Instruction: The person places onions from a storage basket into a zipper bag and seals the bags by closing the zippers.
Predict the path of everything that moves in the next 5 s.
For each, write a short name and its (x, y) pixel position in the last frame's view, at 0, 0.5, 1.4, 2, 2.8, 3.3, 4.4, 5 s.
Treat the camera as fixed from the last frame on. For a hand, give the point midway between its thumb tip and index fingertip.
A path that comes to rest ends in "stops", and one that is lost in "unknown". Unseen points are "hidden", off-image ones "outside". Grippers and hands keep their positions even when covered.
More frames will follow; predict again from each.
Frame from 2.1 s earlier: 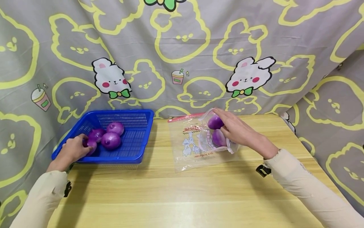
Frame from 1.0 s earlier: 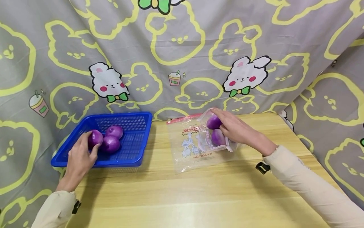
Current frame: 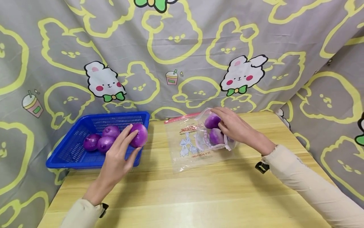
purple onion: (138, 135) (172, 136) (213, 134) (218, 139) (221, 142) (221, 142) (228, 117) (194, 135)
clear bag with pale pink zipper: (215, 132) (217, 131) (218, 132) (220, 133) (218, 136) (231, 133) (233, 135) (208, 146)
left hand: (138, 140) (169, 145) (207, 142) (206, 144) (195, 129) (202, 124) (185, 95) (164, 117)
right hand: (216, 116) (218, 115) (218, 118) (219, 118) (222, 130) (248, 145) (293, 107) (249, 126)

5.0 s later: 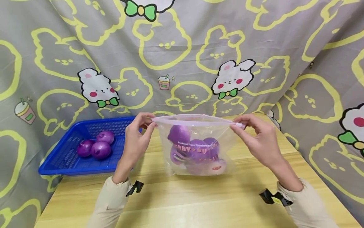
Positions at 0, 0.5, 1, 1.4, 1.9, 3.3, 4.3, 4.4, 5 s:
clear bag with pale pink zipper: (196, 147) (189, 152) (187, 151) (186, 152) (188, 152) (193, 149) (196, 152) (197, 152) (202, 151)
left hand: (154, 120) (202, 135) (203, 136) (200, 138) (201, 137) (195, 132) (185, 133) (183, 133) (177, 136)
right hand: (234, 126) (205, 129) (201, 137) (201, 143) (202, 140) (213, 133) (221, 129) (222, 128) (243, 125)

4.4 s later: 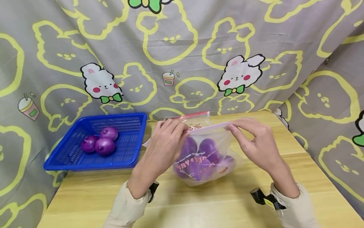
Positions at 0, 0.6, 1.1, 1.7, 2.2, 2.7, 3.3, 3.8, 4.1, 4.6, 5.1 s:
clear bag with pale pink zipper: (204, 155) (208, 154) (223, 153) (256, 146) (261, 139) (260, 137) (255, 137) stops
clear bag with red zipper: (195, 122) (195, 122) (195, 122) (195, 122) (195, 122) (195, 122) (195, 122) (195, 122) (162, 149) (158, 149) (96, 147)
left hand: (188, 133) (182, 136) (180, 137) (194, 149) (187, 159) (181, 161) (181, 167) (182, 176) (181, 177) (175, 168) (144, 145)
right hand: (230, 128) (252, 126) (272, 124) (293, 105) (288, 97) (283, 108) (243, 99) (185, 131) (182, 134) (186, 130) (177, 127)

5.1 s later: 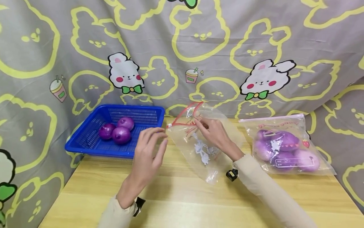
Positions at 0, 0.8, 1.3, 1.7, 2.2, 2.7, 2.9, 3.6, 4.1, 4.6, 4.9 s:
clear bag with red zipper: (202, 141) (178, 148) (180, 153) (186, 156) (194, 157) (195, 158) (202, 153) (225, 160) (215, 151) (199, 133) (204, 127)
left hand: (168, 140) (185, 174) (192, 170) (198, 168) (199, 172) (198, 171) (194, 169) (198, 178) (191, 168) (198, 154) (194, 157)
right hand: (198, 126) (202, 134) (208, 133) (203, 140) (203, 151) (205, 146) (217, 138) (225, 142) (226, 139) (213, 129) (217, 134)

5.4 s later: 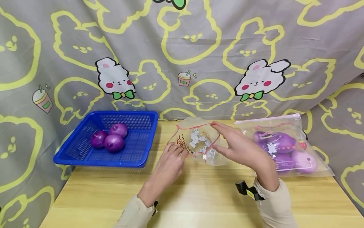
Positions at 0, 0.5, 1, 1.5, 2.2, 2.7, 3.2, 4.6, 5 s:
clear bag with red zipper: (198, 139) (200, 133) (190, 135) (186, 135) (201, 138) stops
purple onion: (114, 143) (114, 143) (114, 143) (114, 143) (115, 143) (118, 146) (118, 141) (164, 129) (178, 133)
left hand: (185, 156) (192, 151) (154, 132) (115, 135) (114, 142) (116, 145) (117, 139) (167, 130) (180, 134)
right hand: (213, 134) (212, 127) (202, 133) (196, 134) (206, 139) (206, 136) (205, 135) (209, 135) (209, 134)

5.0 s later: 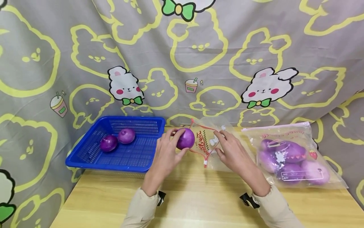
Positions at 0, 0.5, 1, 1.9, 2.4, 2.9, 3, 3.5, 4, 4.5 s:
purple onion: (185, 139) (193, 142) (194, 146) (220, 150) hidden hidden hidden hidden hidden hidden
left hand: (187, 140) (194, 143) (195, 147) (196, 148) (197, 149) (196, 147) (194, 145) (185, 141) (165, 139) (152, 138)
right hand: (216, 140) (216, 140) (218, 139) (223, 137) (226, 136) (224, 137) stops

